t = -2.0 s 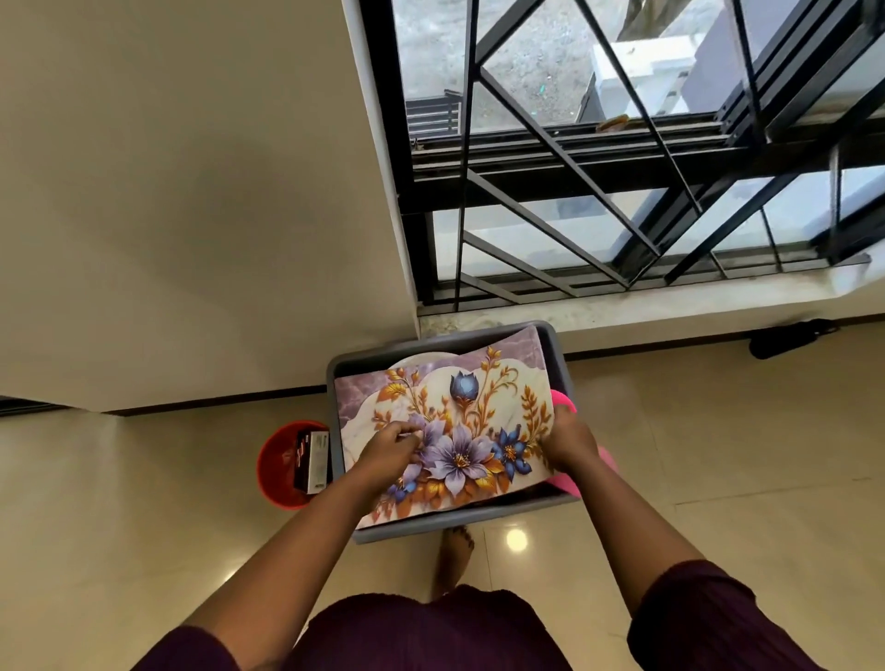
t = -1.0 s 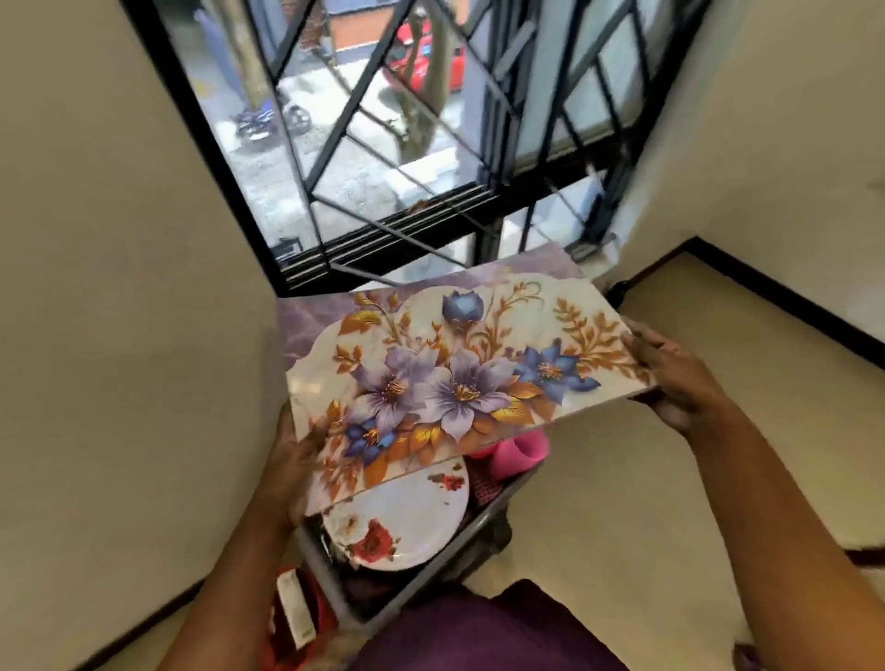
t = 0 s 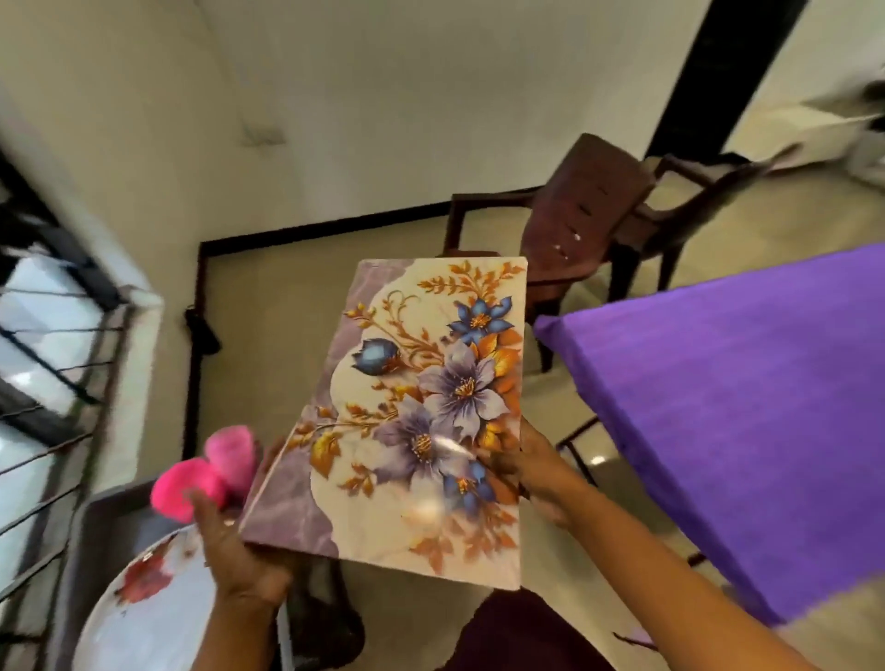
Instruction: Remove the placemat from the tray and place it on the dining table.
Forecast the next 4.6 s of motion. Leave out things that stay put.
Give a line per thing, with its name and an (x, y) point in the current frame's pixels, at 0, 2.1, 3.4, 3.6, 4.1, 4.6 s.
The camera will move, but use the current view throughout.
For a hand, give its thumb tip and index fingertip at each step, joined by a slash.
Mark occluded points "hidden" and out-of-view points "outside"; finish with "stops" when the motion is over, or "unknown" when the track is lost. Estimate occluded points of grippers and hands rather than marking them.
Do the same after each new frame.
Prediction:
floral placemat: (412, 408) (777, 503) (788, 492) stops
floral placemat: hidden (663, 236) (707, 275) (709, 280) (726, 294) (727, 297)
left hand: (236, 463)/(313, 434) (624, 260)/(610, 243) (668, 290)/(656, 275) (671, 296)/(661, 278) (688, 303)/(671, 287) (683, 305)/(668, 292)
right hand: (483, 459)/(480, 422) (853, 555)/(877, 578) (728, 531)/(789, 514) (728, 532)/(789, 514) (731, 540)/(790, 519) (731, 549)/(778, 521)

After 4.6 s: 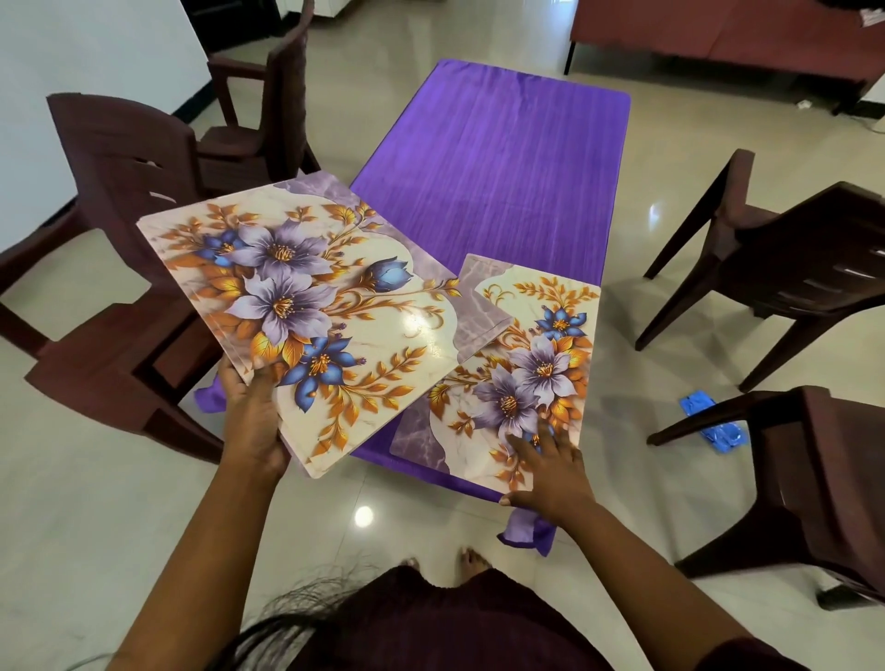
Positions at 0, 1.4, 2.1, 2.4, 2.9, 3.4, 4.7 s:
floral placemat: (318, 297) (216, 360) (369, 230) (368, 249) (372, 238) (382, 217) (366, 220)
floral placemat: hidden hidden (47, 372) (19, 282) (92, 217) (125, 178) (181, 150)
left hand: (279, 349)/(257, 334) (148, 435)/(136, 406) outside outside (33, 256)/(25, 244) (69, 191)/(71, 187) (133, 169)/(128, 153)
right hand: (500, 496)/(512, 430) (376, 376)/(383, 378) (432, 305)/(432, 298) (419, 300)/(420, 303) (415, 284)/(422, 297) (418, 268)/(425, 272) (325, 287)/(361, 263)

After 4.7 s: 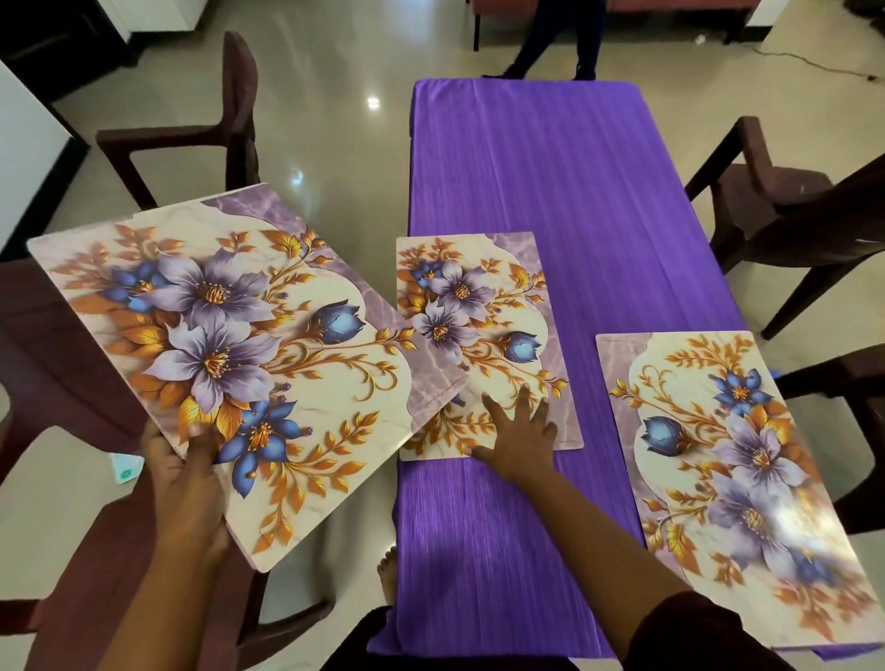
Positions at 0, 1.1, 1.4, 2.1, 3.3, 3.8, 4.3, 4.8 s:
floral placemat: (480, 336) (488, 369) (488, 370) (489, 372) (493, 376) (493, 379) (490, 380) (520, 381)
floral placemat: (256, 353) (257, 373) (244, 369) (255, 360) (253, 339) (247, 345) (247, 347) (463, 401)
left hand: (202, 415)/(185, 393) (205, 438)/(188, 418) (190, 440)/(172, 421) (194, 423)/(174, 402) (191, 395)/(180, 376) (187, 400)/(179, 381) (195, 405)/(183, 386) (383, 427)/(377, 408)
right hand: (467, 441)/(489, 390) (463, 466)/(491, 412) (460, 472)/(489, 411) (458, 472)/(485, 413) (461, 475)/(491, 417) (462, 483)/(491, 419) (466, 474)/(499, 414) (661, 478)/(604, 469)

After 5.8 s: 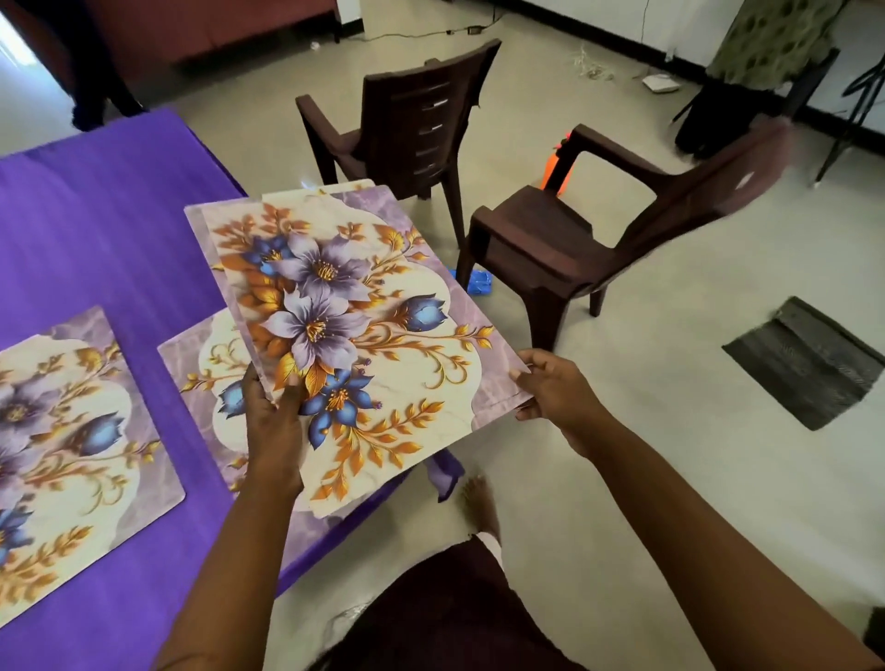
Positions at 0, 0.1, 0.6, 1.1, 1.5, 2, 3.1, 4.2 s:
floral placemat: (359, 332) (364, 311) (350, 237) (323, 214) (267, 209) (199, 224) (149, 169) (158, 182)
floral placemat: hidden hidden hidden (147, 173) (104, 186) (57, 212) outside outside
left hand: (294, 371)/(275, 350) (300, 342)/(279, 328) (307, 273)/(282, 269) (300, 264)/(267, 258) (246, 245)/(208, 248) (144, 253)/(125, 253) (4, 187)/outside (46, 156)/(26, 176)
right hand: (513, 368)/(503, 366) (508, 334)/(501, 335) (475, 228)/(465, 228) (404, 164)/(401, 175) (282, 155)/(286, 162) (220, 160)/(219, 160) (197, 162)/(203, 168) (206, 173)/(220, 175)

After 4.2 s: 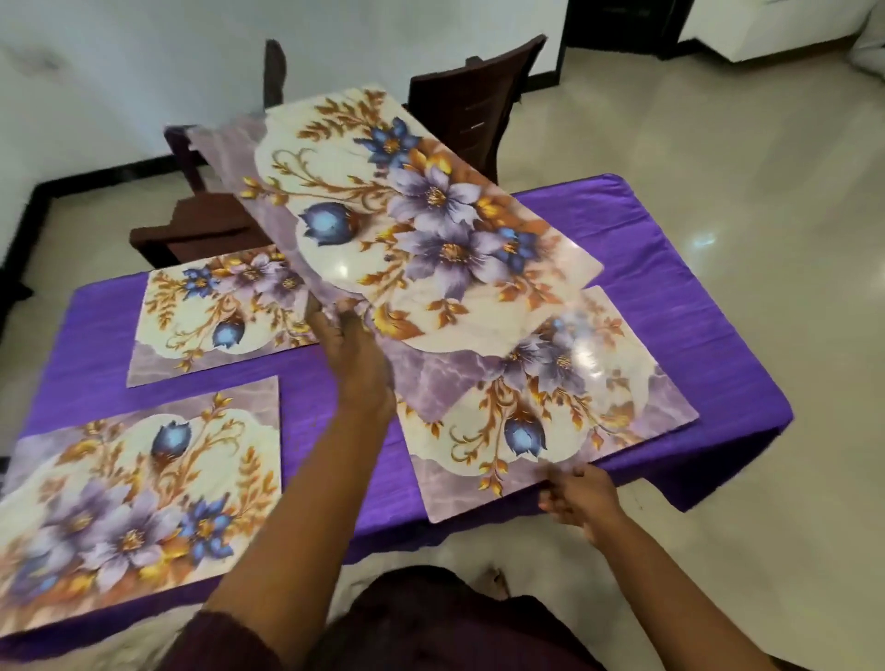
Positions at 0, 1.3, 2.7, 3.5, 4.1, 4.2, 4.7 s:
floral placemat: (539, 394) (480, 411) (485, 410) (529, 403) stops
floral placemat: (394, 235) (570, 338) (554, 355) (586, 264) (714, 234) (750, 230) (860, 178)
left hand: (341, 302)/(318, 287) (467, 492)/(435, 412) (475, 495)/(433, 413) (524, 315)/(516, 323) (663, 262)/(635, 253) (696, 261)/(665, 251) (822, 227)/(789, 222)
right hand: (547, 462)/(554, 480) (618, 414)/(633, 395) (627, 433)/(636, 414) (700, 291)/(695, 270) (813, 279)/(810, 260) (842, 274)/(838, 256) outside

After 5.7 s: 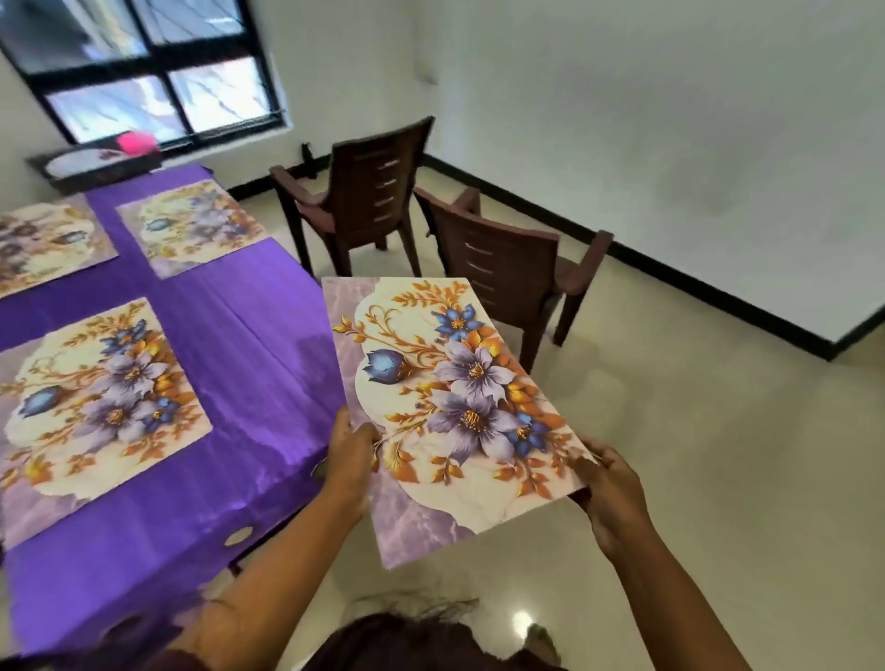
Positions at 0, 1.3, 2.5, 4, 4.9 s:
floral placemat: (442, 401) (298, 343) (297, 347) stops
left hand: (380, 427)/(376, 405) (265, 408)/(247, 397) (267, 414)/(235, 413) (268, 424)/(239, 416) (267, 426)/(239, 414)
right hand: (572, 452)/(572, 436) (400, 369)/(394, 353) (400, 376)/(384, 345) stops

